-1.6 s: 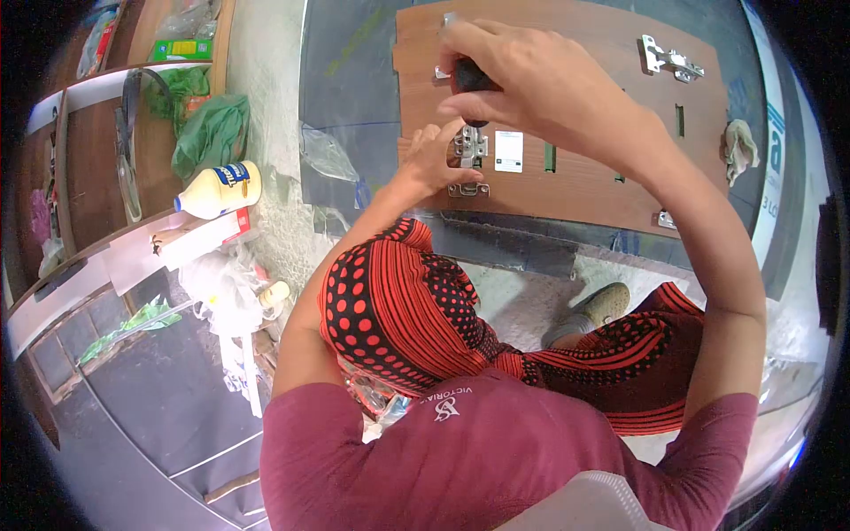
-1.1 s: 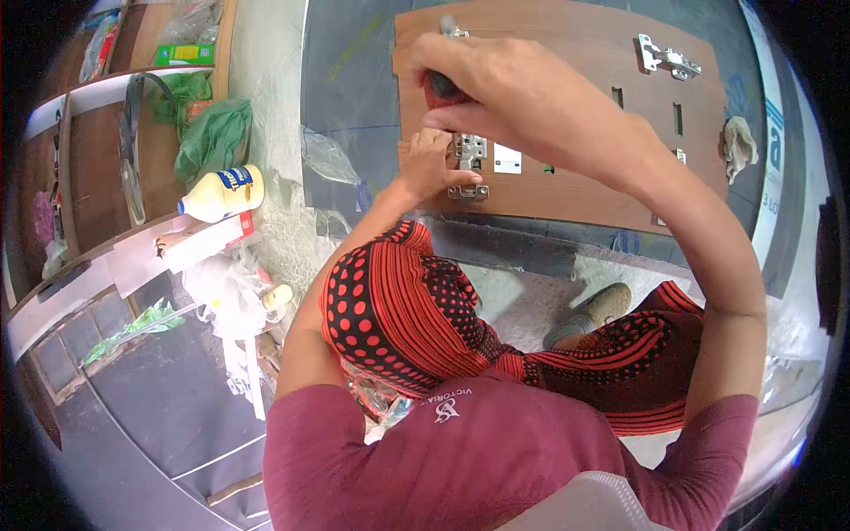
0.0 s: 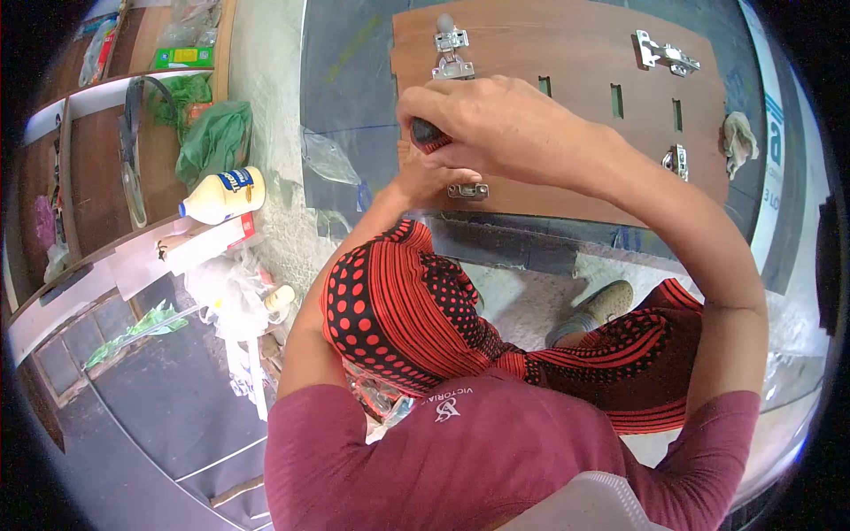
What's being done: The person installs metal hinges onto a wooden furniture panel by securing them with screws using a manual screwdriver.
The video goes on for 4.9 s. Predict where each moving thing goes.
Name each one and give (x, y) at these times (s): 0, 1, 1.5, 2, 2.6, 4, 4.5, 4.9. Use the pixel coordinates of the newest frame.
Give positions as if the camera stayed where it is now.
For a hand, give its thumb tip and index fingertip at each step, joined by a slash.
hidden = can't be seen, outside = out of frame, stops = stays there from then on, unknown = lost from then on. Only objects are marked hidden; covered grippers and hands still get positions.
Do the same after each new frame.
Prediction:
red and black screwdriver: (429, 135) (433, 131) (463, 102) (463, 96) (470, 97) (594, 3) hidden (740, 49)
left hand: (473, 184)/(477, 164) (478, 181)/(472, 159) (474, 181)/(456, 138) (474, 182)/(457, 140) (471, 180)/(472, 153) (465, 179)/(459, 105) (674, 60)/(679, 14) (669, 66)/(668, 49)
right hand: (433, 153)/(426, 122) (431, 160)/(425, 114) (453, 131)/(466, 85) (450, 126)/(463, 81) (464, 136)/(470, 80) outside unknown

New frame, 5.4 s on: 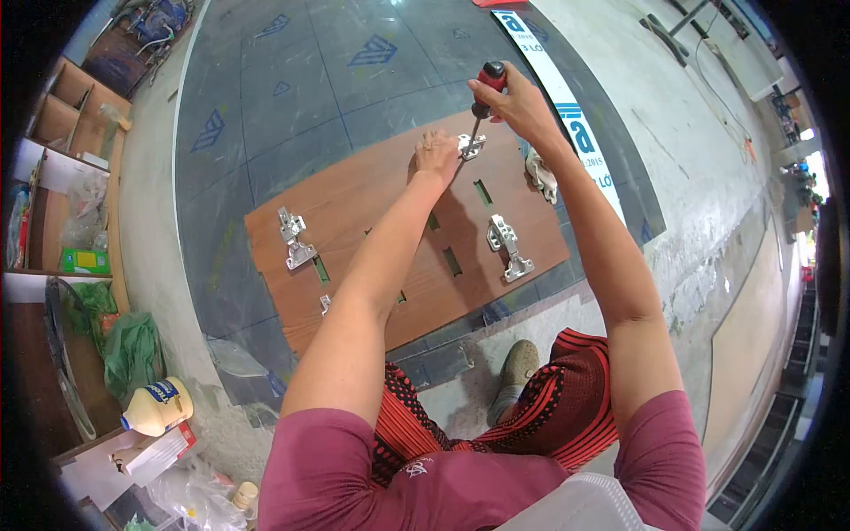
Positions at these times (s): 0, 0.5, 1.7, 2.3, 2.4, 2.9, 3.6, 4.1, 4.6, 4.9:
red and black screwdriver: (482, 106) (489, 108) (487, 105) (474, 94) (473, 96) (478, 96) (476, 101) (476, 94) (483, 93) (541, 216)
right hand: (470, 83)/(490, 85) (481, 84)/(500, 60) (483, 80)/(499, 75) (474, 67)/(488, 67) (468, 74)/(484, 70) (473, 73)/(490, 60) (468, 83)/(480, 78) (468, 75)/(482, 72) (494, 52)/(518, 56) (571, 181)/(582, 172)

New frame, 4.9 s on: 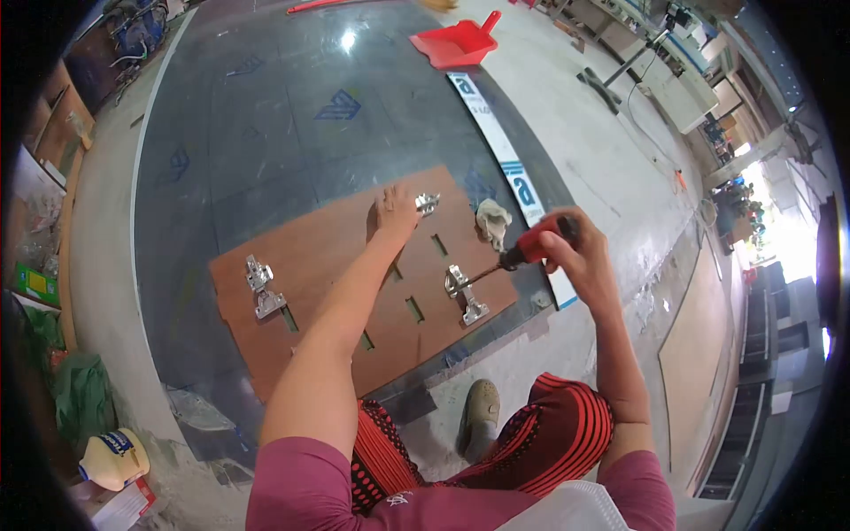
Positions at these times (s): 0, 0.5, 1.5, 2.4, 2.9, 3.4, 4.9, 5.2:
left hand: (418, 213)/(412, 197) (452, 261)/(449, 241) (472, 293)/(456, 269) (471, 296)/(457, 269) (472, 296)/(457, 268) (472, 295)/(456, 271) (470, 301)/(457, 276) (476, 301)/(459, 283)
right hand: (539, 228)/(544, 221) (526, 242)/(533, 228) (515, 252)/(515, 230) (516, 244)/(524, 220) (510, 253)/(516, 232) (516, 251)/(518, 231) (500, 271)/(504, 245) (502, 277)/(505, 253)

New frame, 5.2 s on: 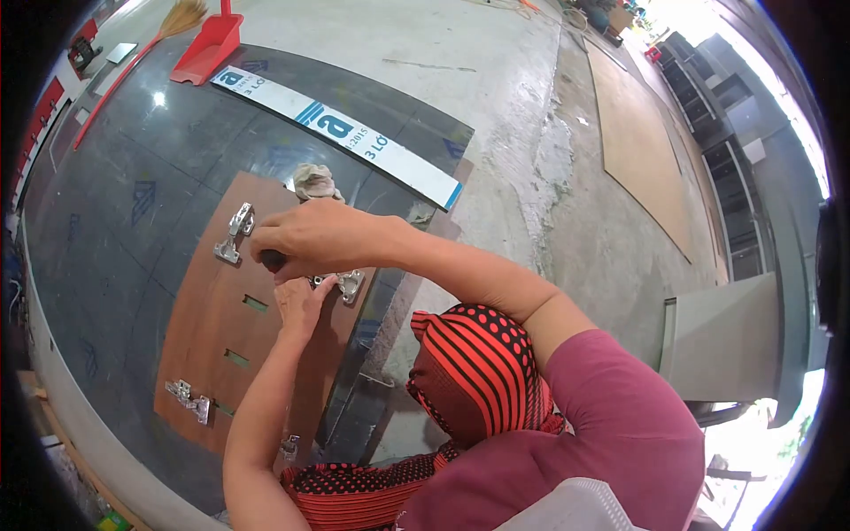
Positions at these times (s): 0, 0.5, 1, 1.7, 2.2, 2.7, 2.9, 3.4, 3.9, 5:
red and black screwdriver: (274, 260) (274, 256) (277, 255) (286, 265) (280, 249) (270, 253) (271, 250) (279, 248) (274, 253) (273, 228)
left hand: (335, 281)/(312, 274) (336, 282)/(305, 271) (332, 283)/(306, 268) (336, 282)/(314, 266) (331, 279)/(298, 259) (334, 280)/(299, 259) (333, 280)/(299, 260) (334, 281)/(307, 259) (332, 281)/(300, 262) (333, 281)/(300, 260)
right hand: (282, 280)/(267, 254) (281, 276)/(267, 249) (283, 277)/(272, 244) (282, 297)/(277, 262) (264, 276)/(271, 238) (258, 278)/(263, 242) (264, 279)/(262, 247) (271, 274)/(270, 239) (268, 282)/(257, 258) (262, 224)/(263, 207)

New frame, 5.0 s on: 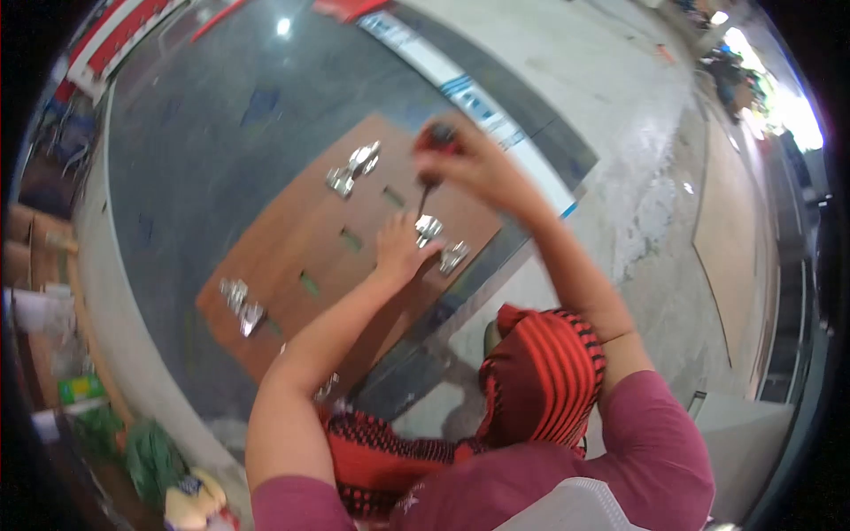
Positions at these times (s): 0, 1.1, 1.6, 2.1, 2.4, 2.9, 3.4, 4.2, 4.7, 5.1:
red and black screwdriver: (430, 173) (415, 165) (408, 171) (410, 155) (398, 170) (391, 188) (386, 197) (415, 179) (420, 177) (393, 190)
right hand: (423, 164)/(426, 150) (386, 144)/(405, 128) (389, 151)/(386, 143) (382, 138)/(385, 128) (372, 140)/(370, 139) (365, 177)/(367, 172) (367, 185)/(364, 175) (403, 162)/(394, 141) (398, 151)/(398, 137) (372, 167)/(375, 154)

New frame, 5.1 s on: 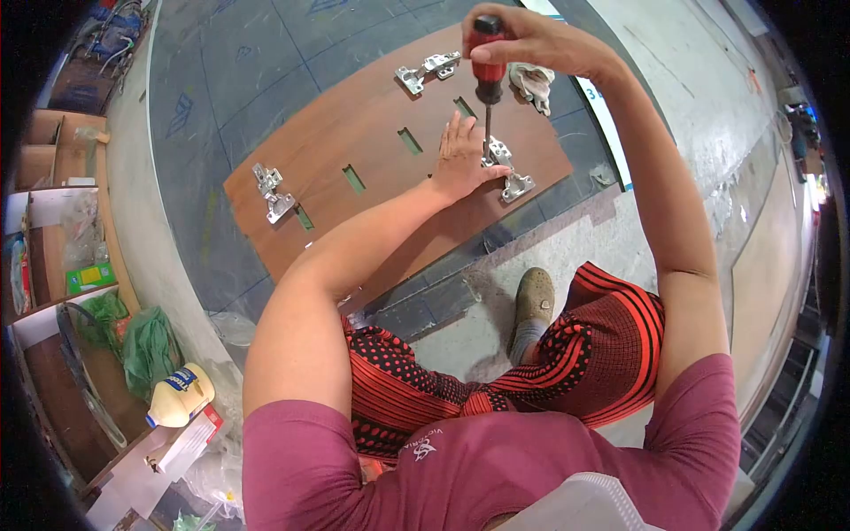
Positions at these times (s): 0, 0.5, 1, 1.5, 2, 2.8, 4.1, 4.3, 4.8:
red and black screwdriver: (489, 89) (490, 103) (491, 100) (509, 25) (486, 16) (471, 21) (465, 22) (474, 21) (456, 13)
left hand: (509, 173)/(481, 129) (508, 173)/(477, 127) (508, 174)/(478, 128) (479, 120)/(455, 90) (435, 71)/(426, 64) stops
right hand: (473, 54)/(473, 47) (489, 81)/(476, 67) (490, 76)/(480, 58) outside outside (471, 0)/outside outside outside outside

